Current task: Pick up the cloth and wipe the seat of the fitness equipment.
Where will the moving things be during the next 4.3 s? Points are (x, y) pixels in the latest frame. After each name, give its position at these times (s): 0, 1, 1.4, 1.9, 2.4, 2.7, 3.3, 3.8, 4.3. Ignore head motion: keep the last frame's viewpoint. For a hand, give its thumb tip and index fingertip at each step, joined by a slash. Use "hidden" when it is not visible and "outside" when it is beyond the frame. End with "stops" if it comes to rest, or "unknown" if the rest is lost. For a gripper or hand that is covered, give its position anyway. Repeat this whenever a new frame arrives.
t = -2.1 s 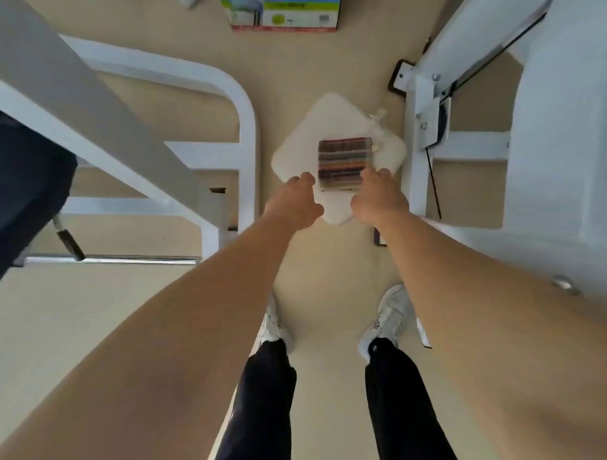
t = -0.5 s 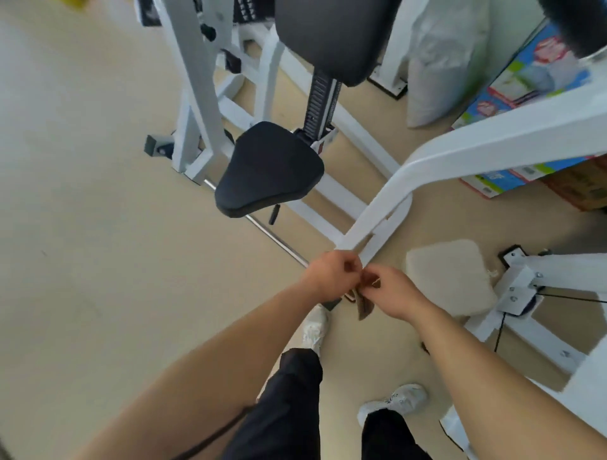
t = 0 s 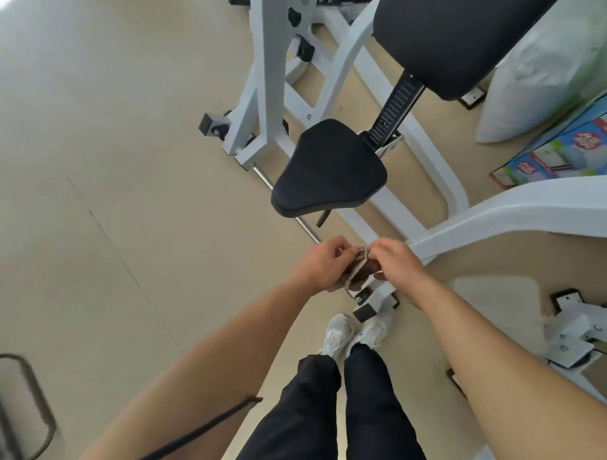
striped cloth: (358, 270) (353, 104) (325, 163) (337, 153) (312, 177) (327, 155) (330, 174) (360, 172) (350, 162)
left hand: (356, 246)/(352, 255) (328, 113)/(330, 107) (315, 169)/(300, 178) (339, 140)/(344, 126) (302, 183)/(301, 166) (325, 143)/(322, 127) (326, 179)/(334, 164) (369, 175)/(378, 164) (360, 144)/(360, 140)
right hand: (372, 253)/(366, 260) (361, 133)/(366, 123) (334, 181)/(341, 192) (342, 145)/(353, 131) (307, 189)/(314, 172) (328, 149)/(335, 133) (328, 186)/(346, 176) (367, 183)/(385, 180) (360, 150)/(373, 146)

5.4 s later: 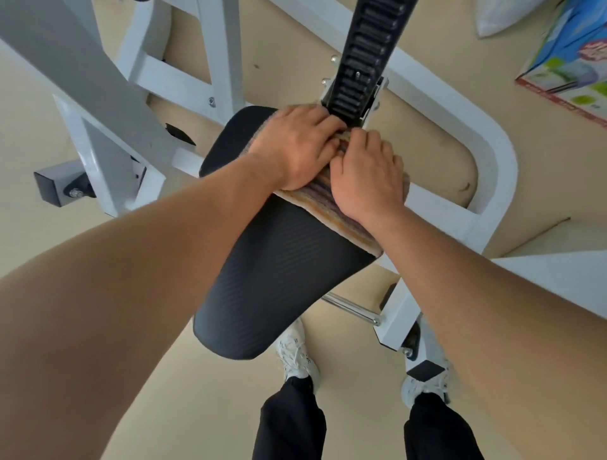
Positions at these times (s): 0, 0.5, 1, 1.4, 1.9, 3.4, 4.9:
striped cloth: (327, 185) (293, 178) (274, 162) (258, 169) (246, 190) (240, 294) (367, 221)
left hand: (336, 141)/(336, 128) (288, 156)/(287, 120) (251, 131)/(250, 97) (229, 137)/(234, 124) (199, 194)/(210, 177) (195, 315)/(204, 286) (366, 238)/(379, 197)
right hand: (342, 155)/(353, 141) (286, 178)/(303, 135) (246, 164)/(267, 119) (224, 170)/(246, 125) (205, 196)/(217, 151) (225, 336)/(209, 302) unknown

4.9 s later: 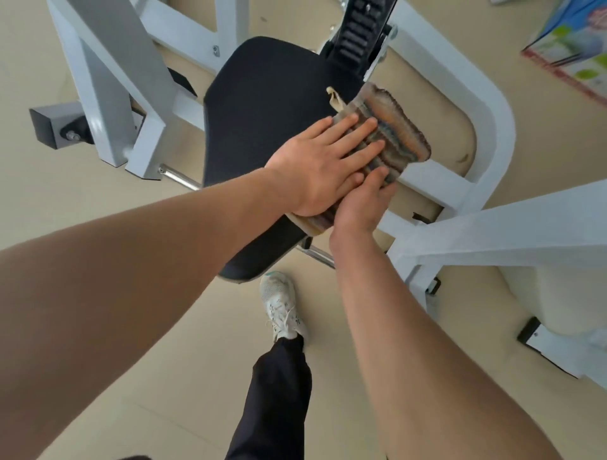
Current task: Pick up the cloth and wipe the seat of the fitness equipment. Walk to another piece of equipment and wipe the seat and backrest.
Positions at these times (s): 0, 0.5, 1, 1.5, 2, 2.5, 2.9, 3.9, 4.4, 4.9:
striped cloth: (365, 156) (376, 152) (365, 154) (373, 147) (308, 186) (284, 344) hidden hidden hidden hidden
left hand: (364, 171)/(379, 134) (392, 132)/(389, 106) (384, 118)/(382, 96) (389, 124)/(387, 94) (279, 230)/(276, 179) (225, 330)/(258, 305) unknown

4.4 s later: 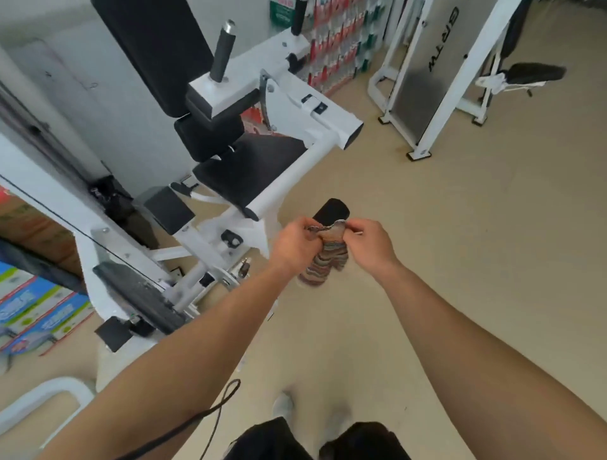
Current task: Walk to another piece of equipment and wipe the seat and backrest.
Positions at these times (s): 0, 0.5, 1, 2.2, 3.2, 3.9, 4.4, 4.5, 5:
striped cloth: (326, 252) (440, 167) (440, 108) (331, 51) (257, 81) (238, 145) (254, 157) (247, 166) (259, 159)
left hand: (316, 242)/(321, 229) (416, 158)/(409, 159) (425, 101)/(419, 104) (319, 49)/(321, 55) (261, 89)/(266, 94) (265, 142)/(263, 141) (253, 157)/(250, 166) (247, 166)/(242, 175) (260, 159)/(256, 168)
right hand: (344, 233)/(335, 235) (454, 146)/(454, 157) (446, 83)/(451, 89) (317, 36)/(318, 46) (250, 73)/(249, 78) (242, 136)/(243, 139) (252, 156)/(242, 164) (244, 164)/(234, 171) (256, 159)/(245, 166)

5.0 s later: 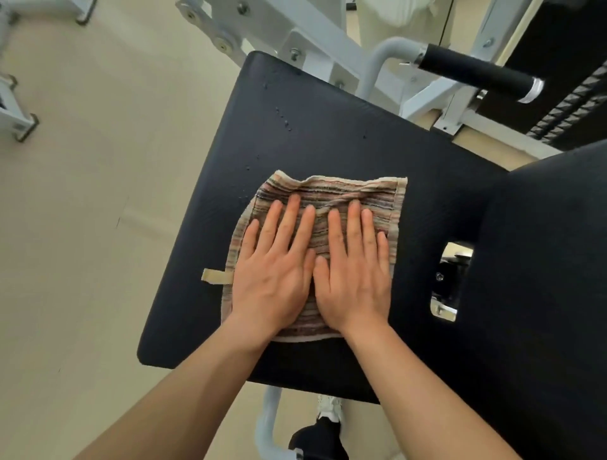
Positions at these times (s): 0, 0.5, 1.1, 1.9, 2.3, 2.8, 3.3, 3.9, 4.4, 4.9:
striped cloth: (315, 256) (273, 148) (292, 166) (311, 292) (331, 340) (357, 208) (311, 123) (300, 117) (301, 121) (306, 116)
left hand: (306, 250)/(301, 210) (264, 141)/(250, 105) (285, 155)/(266, 118) (307, 290)/(298, 246) (322, 363)/(332, 318) (358, 206)/(338, 167) (308, 80)/(304, 75) (309, 61)/(288, 76) (300, 65)/(287, 82) (287, 53)/(276, 77)
right hand: (324, 255)/(342, 212) (274, 139)/(279, 102) (301, 162)/(305, 125) (323, 308)/(345, 270) (335, 372)/(369, 335) (369, 205)/(393, 165) (322, 91)/(320, 72) (320, 83)/(326, 83) (314, 76)/(320, 88) (311, 83)/(309, 86)

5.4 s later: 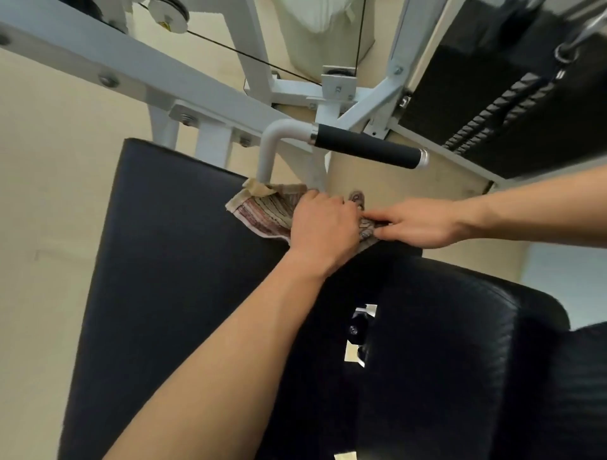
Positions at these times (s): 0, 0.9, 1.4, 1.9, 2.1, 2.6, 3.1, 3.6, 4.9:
striped cloth: (294, 216) (372, 233) (380, 244) (370, 244) (330, 235) (345, 235) (249, 262) (287, 425) (313, 435)
left hand: (350, 214)/(338, 225) (417, 238)/(404, 243) (399, 219)/(385, 223) (392, 216)/(373, 221) (341, 216)/(328, 204) (361, 214)/(345, 220) (240, 293)/(218, 245) outside/(277, 411) outside/(292, 434)
right hand: (371, 232)/(355, 222) (420, 251)/(412, 259) (403, 226)/(401, 239) (395, 221)/(390, 248) (333, 210)/(332, 223) (357, 235)/(375, 238) (263, 285)/(293, 240) outside/(335, 441) (313, 443)/(342, 437)

